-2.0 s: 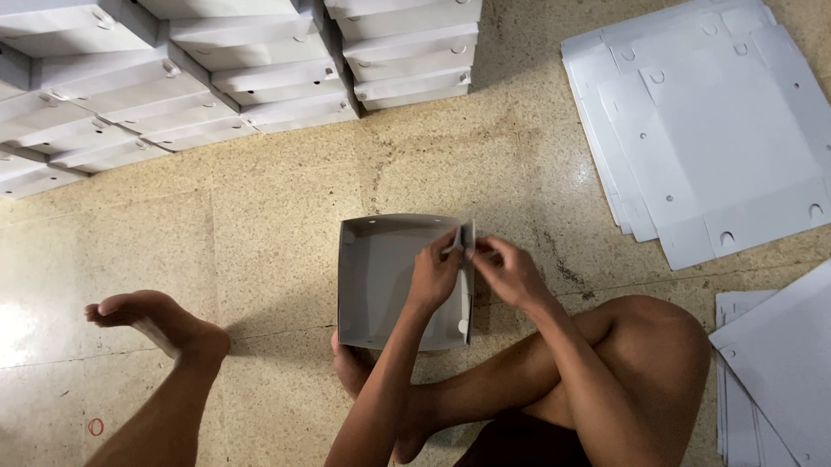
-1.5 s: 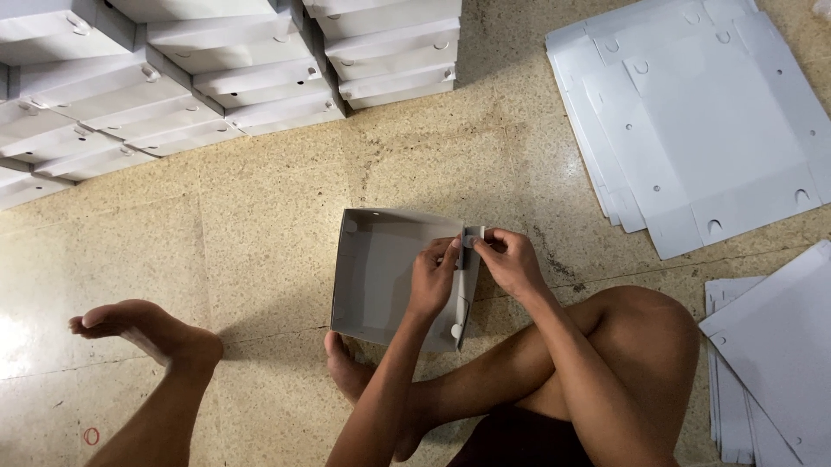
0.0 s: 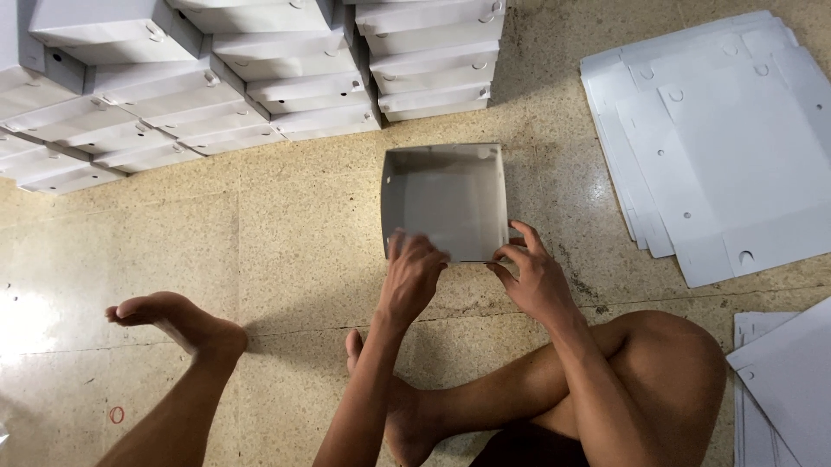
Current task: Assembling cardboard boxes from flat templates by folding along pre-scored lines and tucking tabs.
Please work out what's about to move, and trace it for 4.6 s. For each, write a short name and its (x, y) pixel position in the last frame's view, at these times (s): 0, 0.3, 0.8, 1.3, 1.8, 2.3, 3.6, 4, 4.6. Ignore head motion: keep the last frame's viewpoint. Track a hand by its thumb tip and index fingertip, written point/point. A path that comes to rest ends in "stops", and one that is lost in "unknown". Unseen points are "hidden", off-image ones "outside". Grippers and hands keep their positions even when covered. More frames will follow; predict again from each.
deep grey cardboard box base: (444, 204) (442, 209) (433, 216) (440, 206) (388, 226) (392, 187) stops
shallow grey-and-white cardboard lid: (795, 379) (795, 379) (795, 379) (795, 379) (795, 379) (795, 379) (828, 370) outside outside
left hand: (445, 265)/(448, 262) (438, 281)/(393, 222) (386, 260)/(345, 221) (432, 267)/(407, 240) (425, 266)/(407, 240) (655, 386)/(678, 355) (487, 239)/(501, 192) (339, 323)/(342, 278) (398, 354)/(415, 329)
right hand: (494, 264)/(497, 262) (493, 265)/(530, 214) (503, 247)/(499, 250) (496, 258)/(506, 235) (483, 287)/(498, 226) (789, 344)/(814, 310) outside outside (604, 246)/(590, 233)

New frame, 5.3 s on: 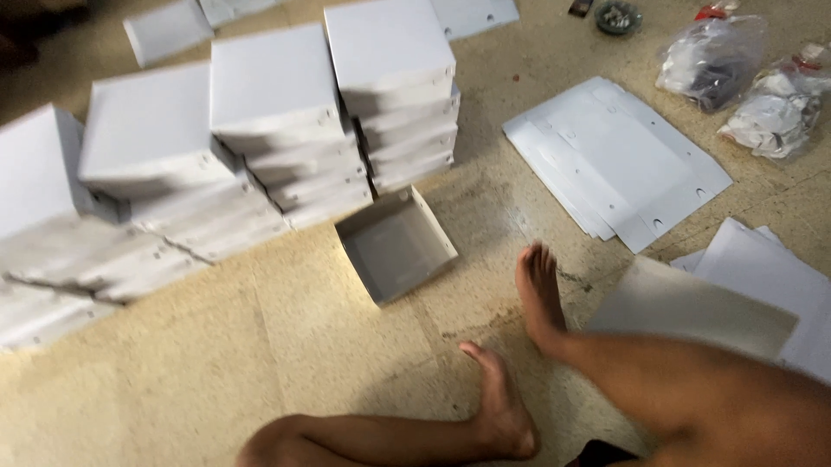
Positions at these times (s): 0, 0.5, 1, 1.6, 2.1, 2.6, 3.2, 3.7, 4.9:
deep grey cardboard box base: (396, 245) (396, 245) (396, 245) (396, 245) (386, 270) (362, 319) stops
shallow grey-and-white cardboard lid: (688, 324) (596, 328) (569, 310) (508, 267) (494, 285) (477, 290) (471, 280) (471, 286) (447, 306)
left hand: (456, 349)/(484, 368) (502, 330)/(548, 313) (541, 365)/(528, 331) (524, 367)/(556, 381) (369, 334)/(376, 323) (481, 379)/(478, 354) (525, 313)/(523, 308) (534, 345)/(531, 322) (535, 336)/(521, 318)
right hand: (537, 284)/(526, 268) (631, 360)/(644, 360) (601, 351)/(607, 347) (569, 281)/(571, 264) (558, 307)/(559, 295) (532, 321)/(525, 323) (537, 321)/(526, 322) (537, 329)/(534, 317) (531, 331)/(528, 318)

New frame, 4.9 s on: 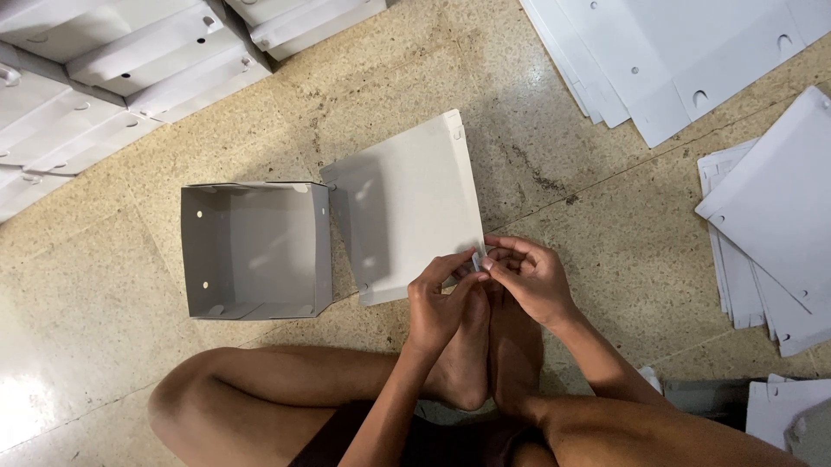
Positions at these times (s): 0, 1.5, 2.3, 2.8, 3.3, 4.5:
shallow grey-and-white cardboard lid: (405, 208) (429, 272) (421, 295) (421, 298) (420, 296) (448, 168)
left hand: (486, 275)/(471, 250) (473, 292)/(477, 288) (473, 244)/(467, 232) (464, 245)/(468, 233) (465, 239)/(469, 231) (425, 277)/(419, 259)
right hand: (486, 264)/(487, 243) (492, 234)/(494, 208) (486, 236)/(483, 235) (478, 236)/(480, 234) (475, 245)/(471, 233) (524, 236)/(518, 231)

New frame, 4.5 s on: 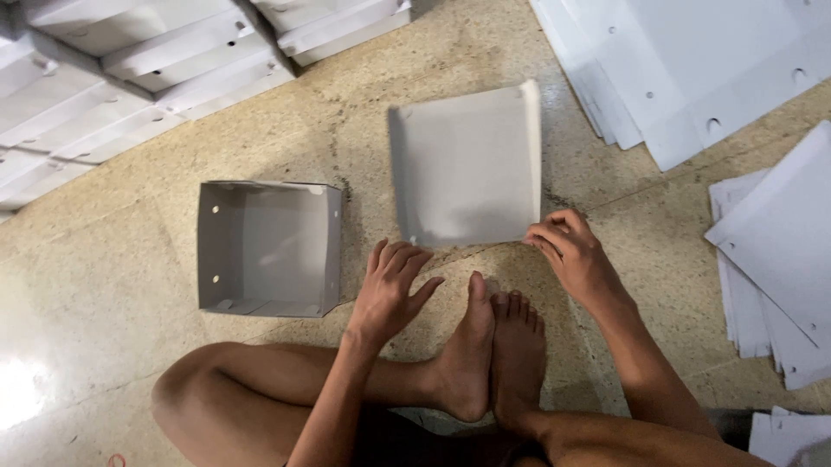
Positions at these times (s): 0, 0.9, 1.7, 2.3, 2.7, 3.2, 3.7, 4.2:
shallow grey-and-white cardboard lid: (466, 166) (459, 185) (464, 187) (445, 272) (446, 307) (443, 313) (447, 314) (444, 323)
left hand: (438, 273)/(432, 255) (413, 262)/(412, 258) (408, 237)/(407, 232) (348, 231)/(336, 193) (350, 259)/(337, 229) (355, 253)/(338, 244) (355, 252)/(338, 252) (368, 251)/(351, 243)
right hand: (538, 238)/(532, 233) (527, 248)/(524, 243) (520, 242)/(536, 225) (528, 283)/(522, 235) (520, 257)/(521, 201) (517, 267)/(513, 216) (514, 239)/(501, 221) (510, 241)/(497, 229)

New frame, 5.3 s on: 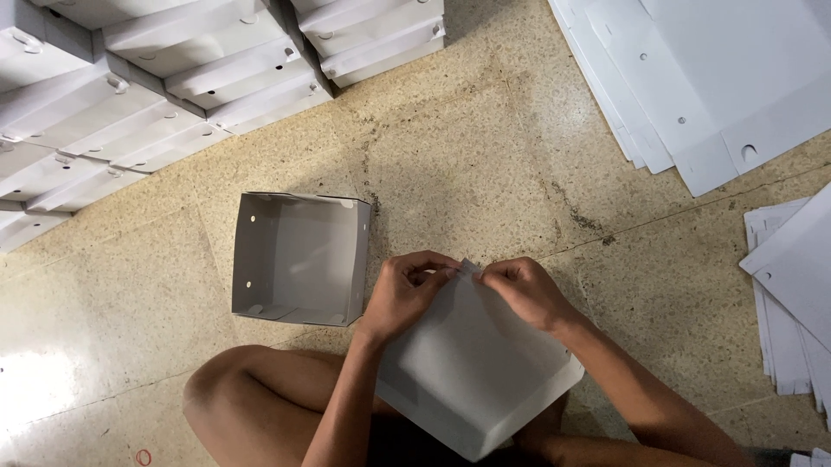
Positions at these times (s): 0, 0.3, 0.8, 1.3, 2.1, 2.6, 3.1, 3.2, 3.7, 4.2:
shallow grey-and-white cardboard lid: (473, 358) (476, 359) (480, 330) (483, 334) (487, 348) (488, 336) (504, 194) (476, 210) (443, 227) (442, 231)
left hand: (450, 274)/(459, 269) (456, 273)/(464, 272) (390, 241)/(403, 243) (382, 241)/(407, 255) (398, 251)/(417, 252) (397, 246)/(418, 236) (464, 291)/(456, 242) (507, 304)/(509, 265) (504, 294)/(504, 279) (506, 295)/(505, 280)
right hand: (478, 272)/(489, 303) (482, 275)/(475, 298) (562, 247)/(557, 232) (562, 254)/(551, 241) (578, 244)/(533, 246) (558, 250)/(537, 248) (575, 253)/(584, 242) (540, 273)/(553, 258) (518, 293)/(514, 290) (517, 290)/(512, 291)

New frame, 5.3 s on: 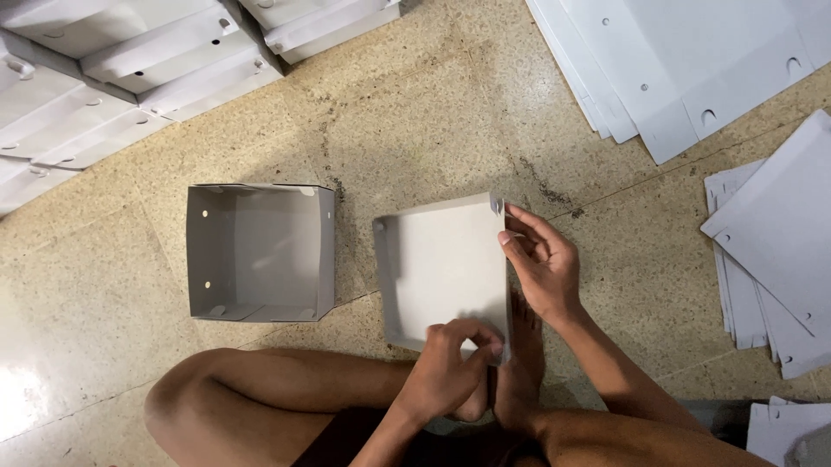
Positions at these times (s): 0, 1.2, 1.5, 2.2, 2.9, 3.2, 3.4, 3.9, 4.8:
deep grey cardboard box base: (261, 252) (261, 252) (261, 252) (261, 252) (261, 252) (261, 252) (261, 252) (261, 252) (245, 246)
shallow grey-and-white cardboard lid: (443, 276) (433, 309) (428, 309) (425, 302) (442, 209) (441, 188) (439, 191) (440, 186) (477, 161)
left hand: (490, 343)/(494, 343) (469, 254)/(476, 251) (466, 251)/(463, 243) (503, 292)/(500, 294) (415, 292)/(406, 278) (396, 265)/(399, 256) (401, 264)/(402, 262) (406, 258)/(376, 234) (208, 276)/(158, 277)
right hand: (504, 244)/(509, 212) (482, 256)/(481, 251) (474, 266)/(469, 254) (519, 290)/(504, 273) (524, 264)/(521, 260) (508, 249)/(508, 246) (506, 249)/(505, 246) (501, 244)/(520, 208) (555, 206)/(548, 201)

